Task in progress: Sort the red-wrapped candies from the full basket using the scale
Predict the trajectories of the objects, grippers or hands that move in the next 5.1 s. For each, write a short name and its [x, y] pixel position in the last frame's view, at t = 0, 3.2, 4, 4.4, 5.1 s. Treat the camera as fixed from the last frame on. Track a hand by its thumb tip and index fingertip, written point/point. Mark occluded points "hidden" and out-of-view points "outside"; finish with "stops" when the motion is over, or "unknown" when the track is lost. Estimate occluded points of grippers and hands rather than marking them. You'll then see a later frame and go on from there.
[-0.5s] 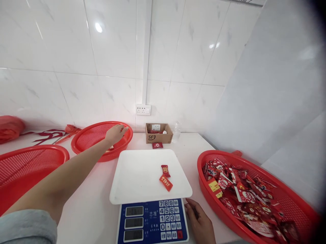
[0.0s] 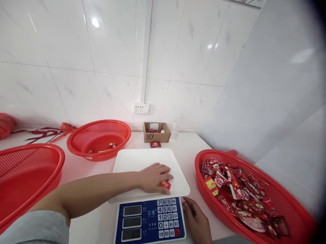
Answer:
left hand: [169, 193]/[172, 176] [97, 150]/[100, 142] [97, 146]/[99, 141] [99, 147]/[99, 144] [126, 156]/[131, 151]
right hand: [184, 203]/[182, 198] [219, 204]/[215, 194] [211, 195]/[207, 195] [217, 191]/[217, 191] [184, 157]/[187, 156]

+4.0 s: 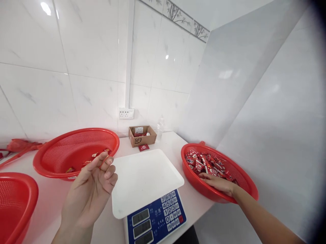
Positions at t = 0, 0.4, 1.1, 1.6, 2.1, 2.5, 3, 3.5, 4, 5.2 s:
dark red packet with white emblem: hidden hidden [178, 165] [141, 174] [122, 160] [127, 158] [131, 164] [143, 179] [148, 179] [147, 180]
pink-red candy with white pattern: hidden hidden [177, 153] [143, 158] [146, 168] [142, 175] [142, 175] [140, 173] stops
orange-red candy: hidden hidden hidden [148, 168] [155, 169] [151, 171] stops
left hand: [101, 160]/[105, 154] [104, 161]/[106, 157] [133, 164]/[136, 158] [139, 164]/[143, 159] [120, 158]/[120, 156] [126, 157]/[125, 154] [133, 161]/[130, 156] [145, 175]/[144, 169] [134, 165]/[130, 153] [147, 183]/[150, 183]
right hand: [200, 179]/[196, 180] [202, 176]/[201, 175] [180, 153]/[180, 152] [144, 164]/[145, 158] [155, 168]/[151, 159] [158, 173]/[156, 159] [148, 181]/[145, 175] [149, 176]/[150, 182] [151, 177]/[148, 174] [152, 185]/[154, 196]

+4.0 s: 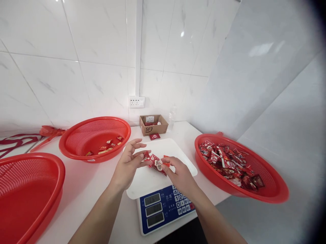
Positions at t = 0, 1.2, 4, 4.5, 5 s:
small red candy: hidden [164, 177] [169, 172] stops
left hand: [146, 152]/[141, 140] [159, 170]/[162, 170] [151, 160]/[152, 157] stops
right hand: [162, 165]/[159, 162] [164, 172]/[166, 183] [220, 170]/[221, 177] unknown

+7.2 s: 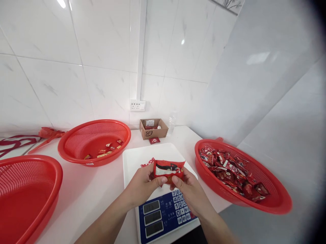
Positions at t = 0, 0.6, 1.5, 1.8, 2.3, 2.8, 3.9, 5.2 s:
pink-red candy with white pattern: [148, 163] [148, 163] [148, 163] [148, 163] [148, 163] [152, 162] [156, 160] hidden
orange-red candy: [166, 165] [166, 165] [166, 165] [166, 165] [171, 158] [174, 160] [176, 169] [176, 169]
large red snack packet: [169, 170] [171, 157] [161, 162] [161, 161] [161, 161] [163, 163] [164, 161] [167, 162]
left hand: [170, 176]/[172, 176] [162, 186]/[162, 171] [161, 182]/[163, 167] [162, 184]/[163, 168] [159, 182]/[159, 165] [172, 185]/[166, 163] [175, 170]/[167, 155] [175, 168]/[166, 153]
right hand: [172, 173]/[167, 170] [171, 159]/[171, 160] [168, 179]/[164, 177] [172, 175]/[166, 170] [171, 169]/[168, 161] [170, 166]/[169, 159] [188, 180]/[179, 167] [195, 186]/[187, 176]

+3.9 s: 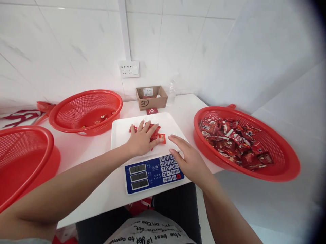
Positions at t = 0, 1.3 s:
right hand: [172, 148]/[166, 136] [179, 153]/[173, 145]

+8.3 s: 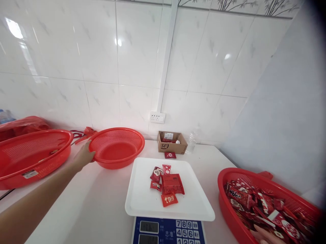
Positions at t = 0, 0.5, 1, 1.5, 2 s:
dark red packet with white emblem: [156, 174] [156, 174] [156, 174] [150, 160] [145, 148]
left hand: [95, 151]/[93, 140] [107, 152]/[108, 148] [165, 200]/[165, 171] [162, 188]/[172, 171] [144, 151]/[149, 149]

